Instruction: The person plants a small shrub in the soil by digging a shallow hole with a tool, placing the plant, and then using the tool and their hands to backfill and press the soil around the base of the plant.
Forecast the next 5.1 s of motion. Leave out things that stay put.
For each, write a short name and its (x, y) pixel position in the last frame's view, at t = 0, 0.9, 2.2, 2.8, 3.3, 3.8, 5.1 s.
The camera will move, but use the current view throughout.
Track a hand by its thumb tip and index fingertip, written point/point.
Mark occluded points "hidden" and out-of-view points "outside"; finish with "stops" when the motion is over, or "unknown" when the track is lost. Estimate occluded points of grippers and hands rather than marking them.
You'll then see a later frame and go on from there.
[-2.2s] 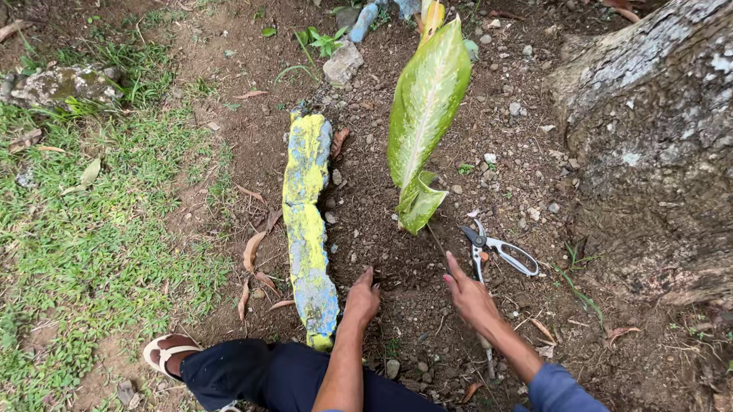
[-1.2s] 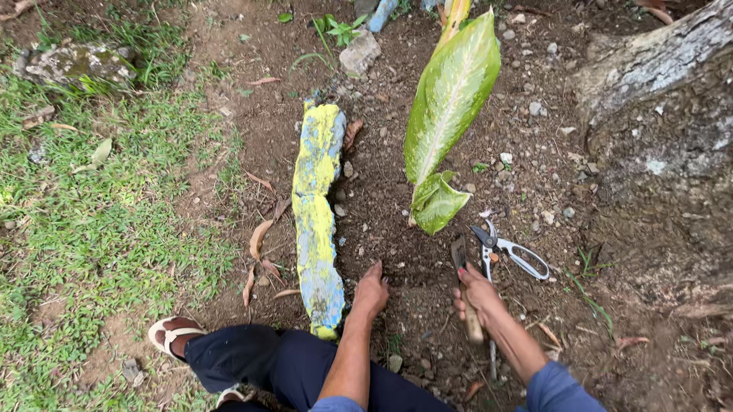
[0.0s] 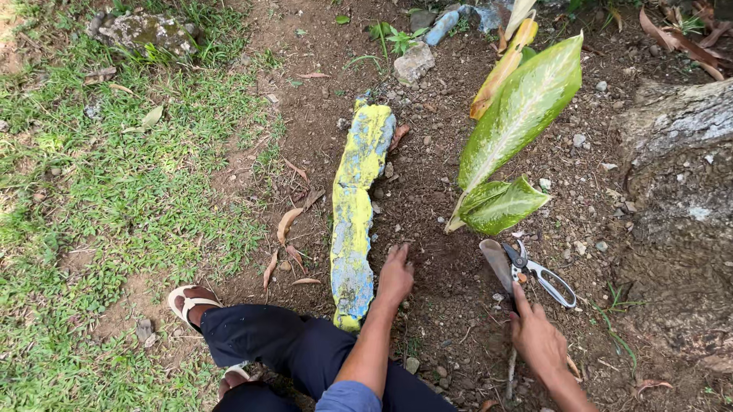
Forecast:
narrow digging trowel with wooden handle: (514, 301) (496, 307) stops
left hand: (412, 267)/(407, 243) (391, 273)/(393, 257) (386, 274)/(392, 258) (385, 274)/(391, 257) (380, 275)/(388, 258) (374, 272)/(385, 238) (375, 276)/(391, 246)
right hand: (517, 317)/(518, 286) (468, 246)/(469, 242) (409, 281)/(400, 266) (428, 278)/(417, 262) (523, 241)/(532, 219) (383, 253)/(378, 234) (434, 279)/(442, 274)

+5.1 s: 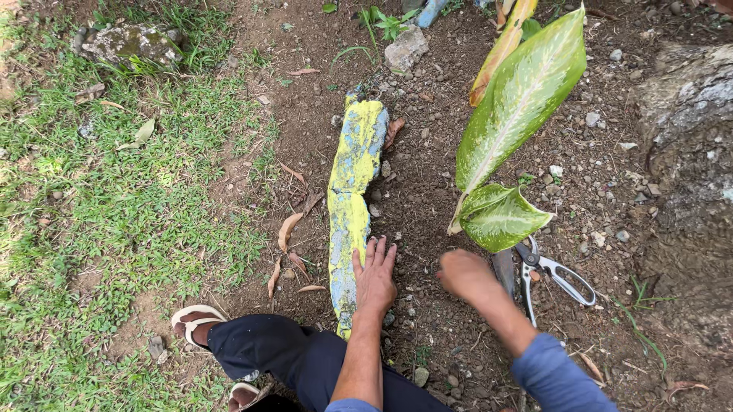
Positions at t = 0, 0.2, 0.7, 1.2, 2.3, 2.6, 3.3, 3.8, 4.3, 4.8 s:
left hand: (379, 279)/(394, 245) (377, 278)/(391, 247) (378, 279)/(394, 249) (374, 284)/(391, 253) (371, 283)/(393, 253) (370, 283)/(393, 255) (369, 282)/(387, 260) (373, 273)/(390, 254) stops
right hand: (442, 277)/(451, 270) (404, 206)/(401, 188) (429, 264)/(410, 250) (498, 191)/(490, 181) (453, 202)/(452, 194) (488, 221)/(481, 215) outside (520, 207)/(531, 192) (453, 257)/(469, 224) (434, 287)/(460, 255)

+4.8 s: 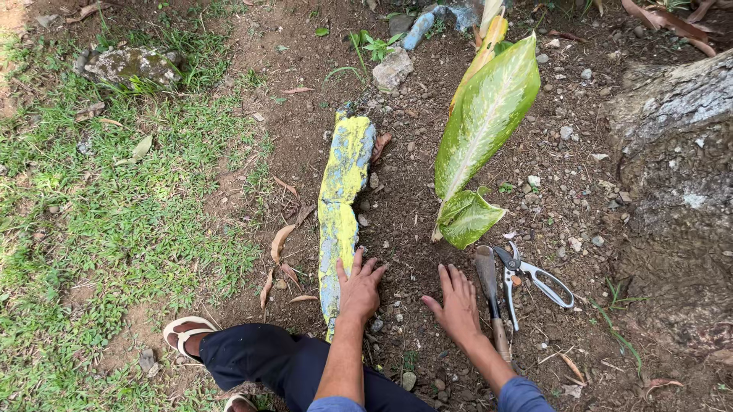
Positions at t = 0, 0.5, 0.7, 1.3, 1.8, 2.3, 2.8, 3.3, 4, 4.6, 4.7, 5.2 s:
narrow digging trowel with wooden handle: (495, 314) (504, 315) (526, 316) (488, 335) (514, 301) (460, 337) (508, 331) (457, 321) (449, 321) (501, 319) (490, 318) (483, 291)
left hand: (361, 290)/(385, 266) (416, 308)/(400, 264) (398, 302)/(396, 270) (430, 286)/(410, 278) (414, 262)/(412, 251) (416, 284)/(395, 271) (390, 257)/(386, 248) (403, 262)/(395, 257) (398, 263)/(387, 256) (395, 264)/(383, 253) (413, 278)/(394, 259) (435, 272)/(427, 246)
right hand: (424, 295)/(449, 264) (498, 326)/(513, 291) (547, 334)/(539, 303) (493, 336)/(481, 323) (519, 313)/(510, 283) (463, 342)/(452, 327) (513, 353)/(511, 323) (462, 331)/(452, 310) (447, 325)/(441, 308) (514, 331)/(497, 318) (503, 327)/(478, 310) (500, 301)/(482, 283)

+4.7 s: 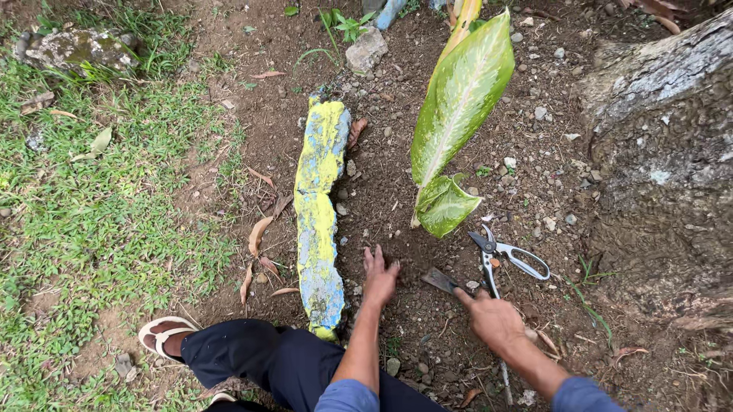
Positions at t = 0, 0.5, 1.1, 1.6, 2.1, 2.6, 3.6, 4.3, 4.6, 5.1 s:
narrow digging trowel with wooden handle: (470, 296) (461, 269) (432, 301) (481, 293) (448, 292) (516, 275) (485, 288) (471, 307) (445, 303) (474, 282)
left hand: (394, 263)/(375, 245) (415, 255)/(406, 230) (399, 262)/(384, 247) (395, 248)/(385, 229) (408, 269)/(389, 243) (406, 234)/(407, 213) (391, 238)/(392, 232) (367, 239)/(349, 212) (414, 271)/(383, 242) (404, 249)/(393, 218)
right hand: (483, 304)/(458, 289) (478, 279)/(461, 263) (435, 310)/(430, 299) (492, 303)/(480, 296) (450, 304)/(443, 290) (529, 287)/(523, 262) (488, 273)/(496, 262) (473, 299)/(459, 293) (439, 299)/(439, 285) (474, 293)/(472, 264)

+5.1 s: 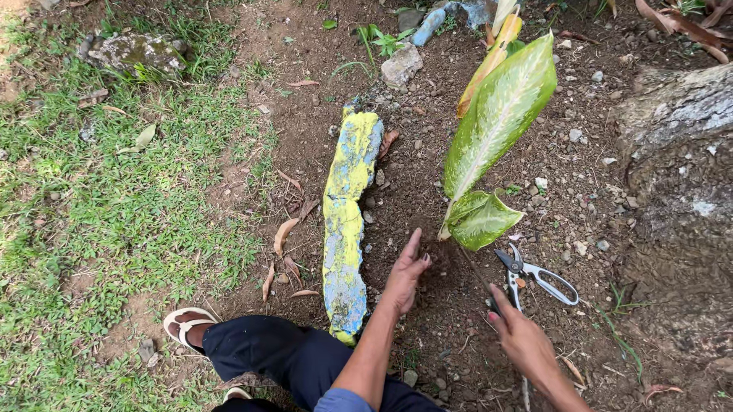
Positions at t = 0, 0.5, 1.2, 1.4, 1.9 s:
narrow digging trowel with wooden handle: (495, 306) (495, 258) (499, 263) (498, 261) (501, 257)
left hand: (427, 264)/(418, 232) (422, 276)/(397, 243) (422, 286)/(407, 244) (417, 289)/(404, 249) (415, 288)/(405, 250)
right hand: (494, 317)/(494, 287) (493, 261)/(498, 245) (491, 253)/(497, 247) (499, 256)/(502, 253) (492, 251)/(487, 237)

